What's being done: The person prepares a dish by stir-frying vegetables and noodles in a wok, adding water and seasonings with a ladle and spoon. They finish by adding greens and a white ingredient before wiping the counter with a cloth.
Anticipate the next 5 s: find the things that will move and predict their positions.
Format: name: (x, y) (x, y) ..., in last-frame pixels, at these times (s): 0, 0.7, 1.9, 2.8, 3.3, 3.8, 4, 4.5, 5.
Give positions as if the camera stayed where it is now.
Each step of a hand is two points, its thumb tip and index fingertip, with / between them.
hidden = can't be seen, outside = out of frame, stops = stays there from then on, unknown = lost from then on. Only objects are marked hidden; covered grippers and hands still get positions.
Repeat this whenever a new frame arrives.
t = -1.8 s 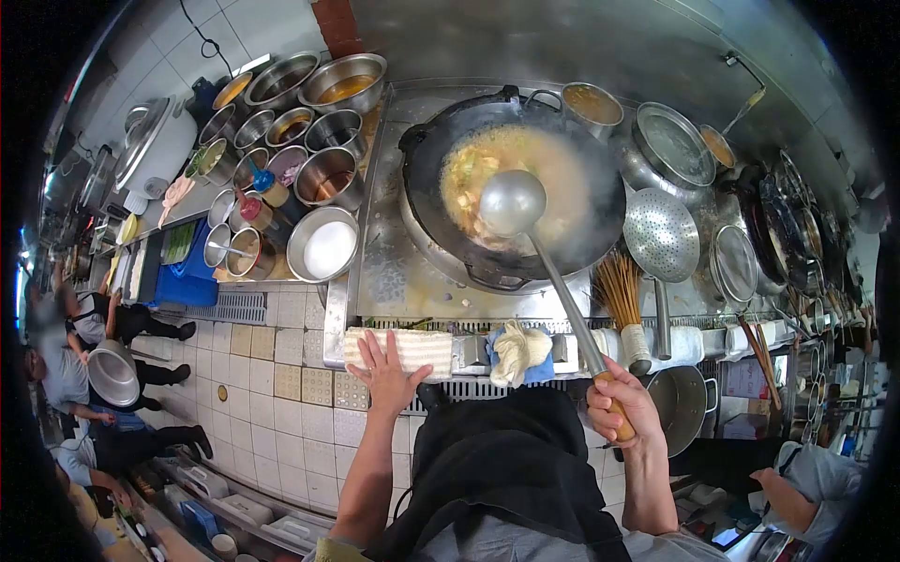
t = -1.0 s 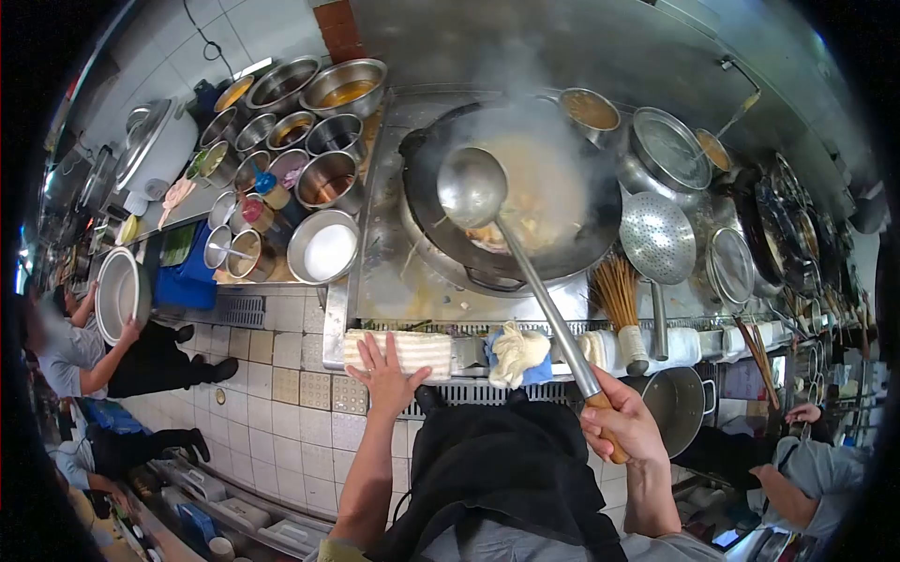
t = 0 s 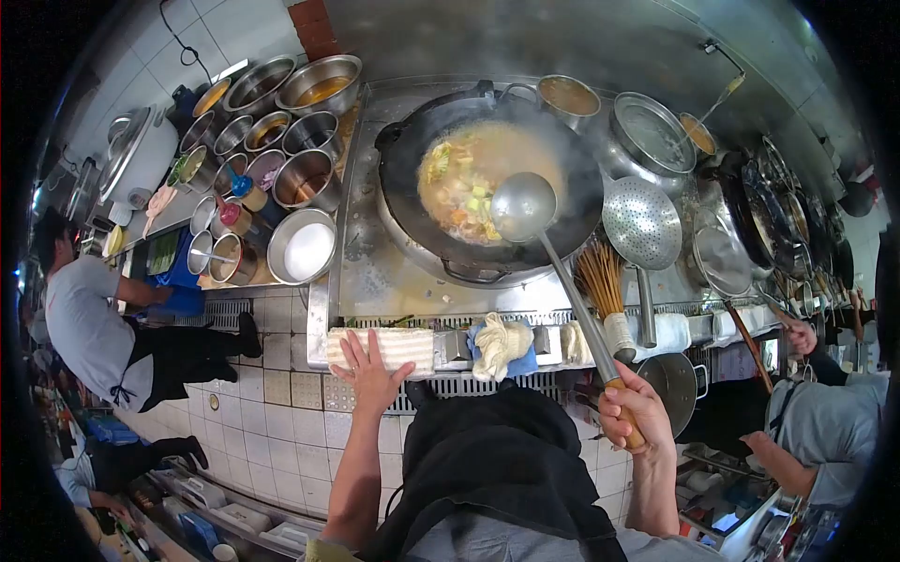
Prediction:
long steel ladle with wooden handle: (560, 271) (524, 250) (491, 244) (535, 266) (515, 244) (528, 202) (656, 172) (682, 152) (645, 87)
right hand: (611, 391)/(603, 356) (579, 353)/(571, 328) (574, 393)/(561, 345) (581, 394)/(576, 351) (563, 364)/(555, 328) (595, 360)/(593, 309) (647, 265)/(657, 236) (675, 175)/(678, 180) (649, 203)/(664, 170)

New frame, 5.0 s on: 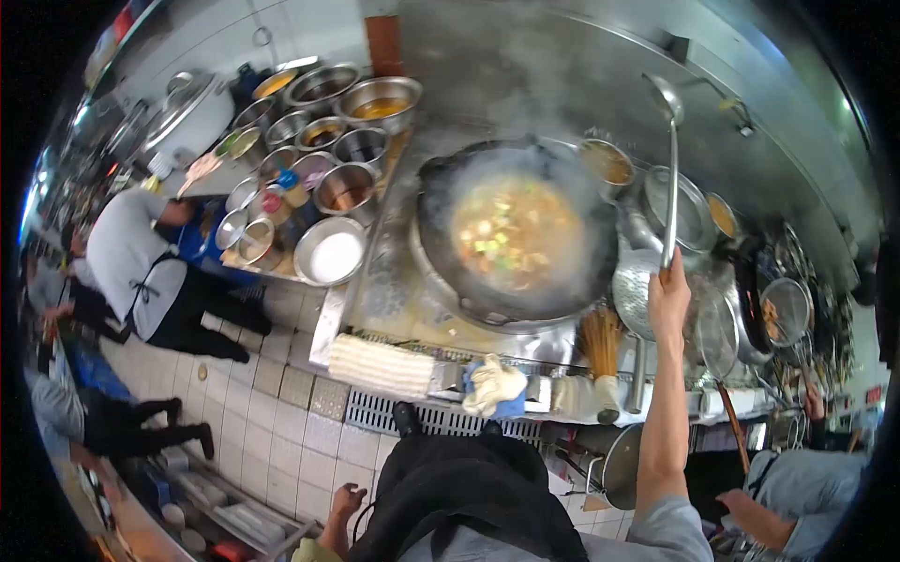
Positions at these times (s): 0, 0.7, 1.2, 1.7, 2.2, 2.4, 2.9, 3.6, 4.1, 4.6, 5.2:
long steel ladle with wooden handle: (674, 169) (345, 286) (333, 284) (495, 262) (542, 298) (562, 282) (573, 292) (560, 279) (566, 286) (590, 288) (565, 274)
left hand: (366, 491)/(354, 486) (347, 477)/(340, 474) (351, 479)/(345, 478) (363, 479)/(357, 477) (364, 464)/(359, 462) (366, 463)/(360, 459) (372, 426)/(368, 412) (412, 386)/(402, 357) (412, 386)/(402, 357) (438, 380)/(425, 345) (507, 329)/(494, 323)
right hand: (657, 278)/(676, 249) (385, 388)/(391, 350) (384, 368)/(376, 352) (513, 376)/(512, 346) (560, 404)/(562, 372) (552, 369)/(563, 336) (561, 377)/(574, 344) (546, 356)/(558, 325) (551, 369)/(566, 335) (572, 374)/(588, 340) (547, 344)/(563, 314)

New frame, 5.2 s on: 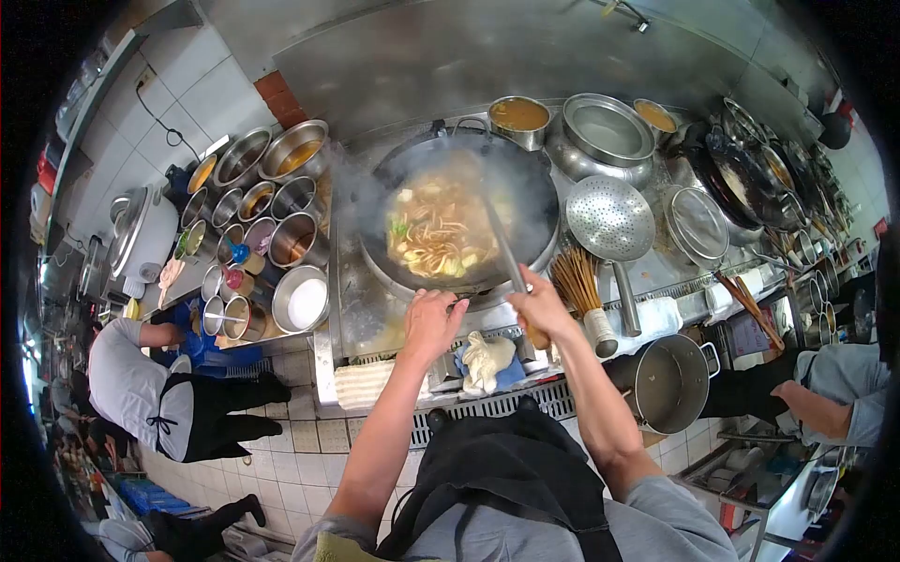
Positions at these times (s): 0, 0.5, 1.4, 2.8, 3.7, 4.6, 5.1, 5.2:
long steel ladle with wooden handle: (499, 232) (605, 166) (403, 259) (475, 264) (471, 256) (511, 242) (523, 236) (513, 223)
left hand: (465, 303)/(453, 303) (465, 303)/(455, 305) (438, 347)/(435, 321) (414, 409)/(413, 393) (448, 417)/(451, 401) (469, 423)/(473, 411) (552, 420)/(555, 406) (559, 415)/(562, 396)
right hand: (509, 303)/(516, 269) (603, 235)/(613, 214) (480, 370)/(470, 330) (525, 363)/(519, 325) (516, 340)/(512, 315) (545, 330)/(545, 294) (580, 327)/(575, 290) (555, 306)/(554, 270)

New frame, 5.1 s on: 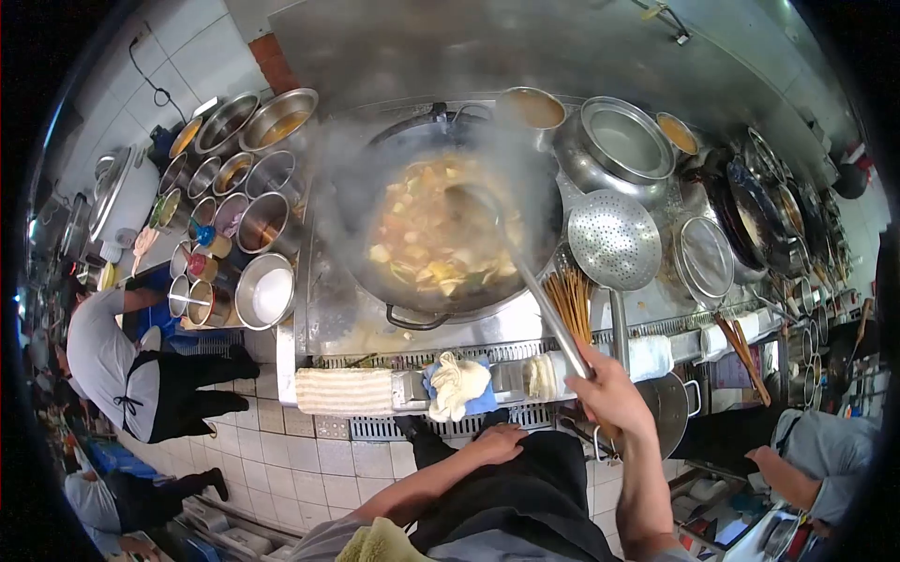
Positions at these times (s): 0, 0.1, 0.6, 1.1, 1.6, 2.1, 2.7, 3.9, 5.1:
long steel ladle with wooden handle: (517, 263) (508, 244) (552, 269) (532, 228) (485, 295) (492, 284) (216, 168) (130, 172) (128, 153)
left hand: (520, 449)/(525, 433) (528, 443)/(535, 422) (528, 430)/(526, 410) (506, 441)/(505, 419) (342, 511)/(334, 503) (317, 494)/(314, 487) (239, 427)/(238, 425) (221, 413)/(226, 413) (224, 399)/(229, 397)
right hand: (567, 381)/(568, 334) (542, 350)/(548, 305) (601, 401)/(606, 360) (556, 429)/(560, 387) (474, 441)/(485, 424) (477, 425)/(487, 416) (231, 217)/(235, 214) (135, 182)/(138, 179) (135, 170)/(129, 170)

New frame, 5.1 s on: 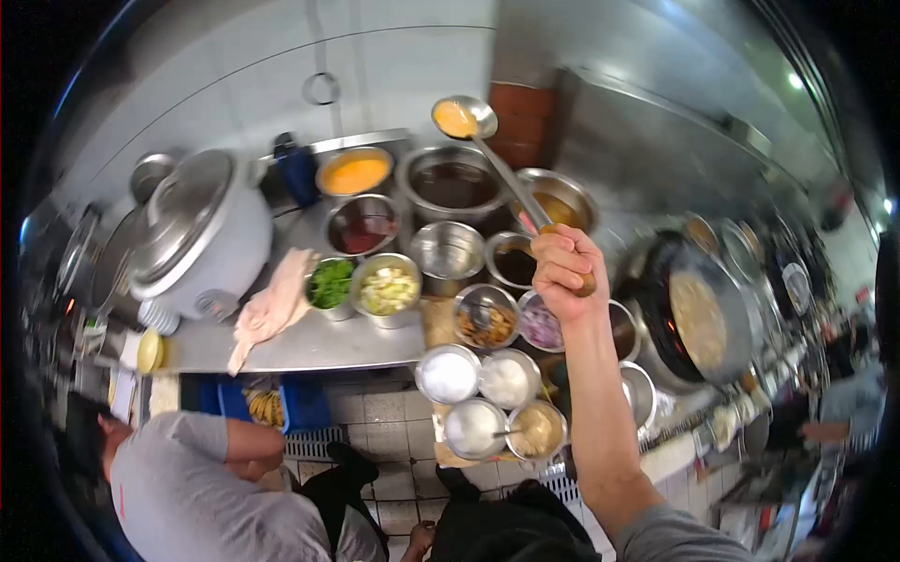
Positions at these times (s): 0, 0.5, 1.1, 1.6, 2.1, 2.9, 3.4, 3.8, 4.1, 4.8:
long steel ladle with wooden handle: (503, 171) (738, 350) (740, 376) (736, 329) (758, 342) (763, 356) (756, 339) (763, 342) (727, 361) (589, 242)
left hand: (437, 527)/(433, 522) (465, 527)/(460, 529) (508, 526)/(503, 526) (495, 537)/(491, 533) (491, 530)/(485, 528) (494, 524)/(487, 525) (491, 528)/(483, 527) (496, 525)/(487, 525) (500, 522)/(490, 517) (475, 546)/(467, 541)
right hand: (566, 229)/(545, 219) (757, 413)/(757, 420) (768, 439)/(767, 443) (767, 387)/(769, 397) (776, 392)/(777, 395) (780, 422)/(781, 417) (774, 407)/(773, 391) (772, 438)/(775, 412) (721, 443)/(728, 421) (639, 307)/(638, 303)

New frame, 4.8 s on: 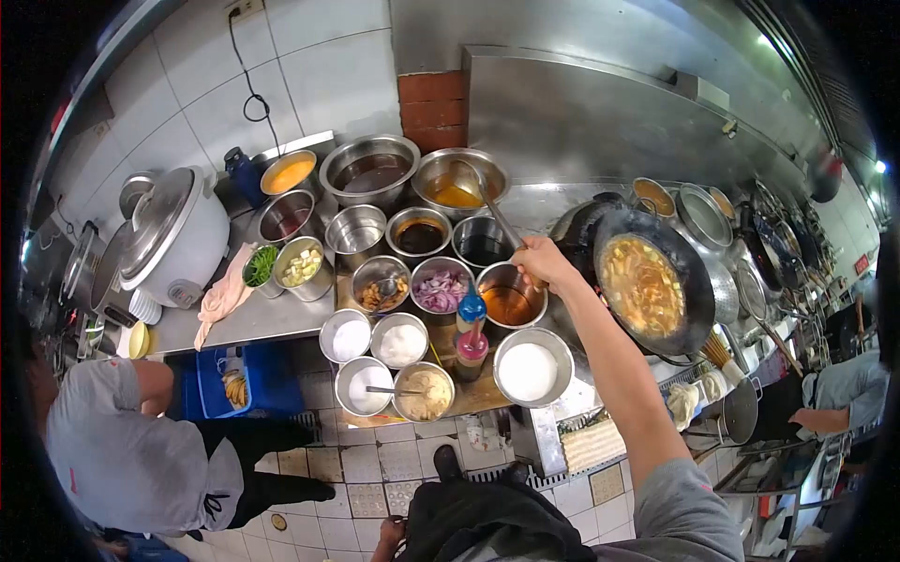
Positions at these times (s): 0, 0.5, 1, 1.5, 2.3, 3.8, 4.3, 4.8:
long steel ladle with wooden handle: (492, 208) (578, 235) (674, 326) (747, 371) (782, 265) (774, 353) (774, 353) hidden
left hand: (408, 521)/(402, 515) (398, 509)/(397, 503) (412, 498)/(410, 494) (451, 537)/(447, 532) (542, 516)/(536, 515) (633, 541)/(619, 542) outside outside
right hand: (515, 260)/(516, 257) (604, 320)/(599, 319) (667, 387)/(669, 392) (729, 441)/(730, 416) (775, 343)/(772, 312) (696, 419)/(694, 413) (664, 411)/(658, 419) (659, 409)/(654, 418)

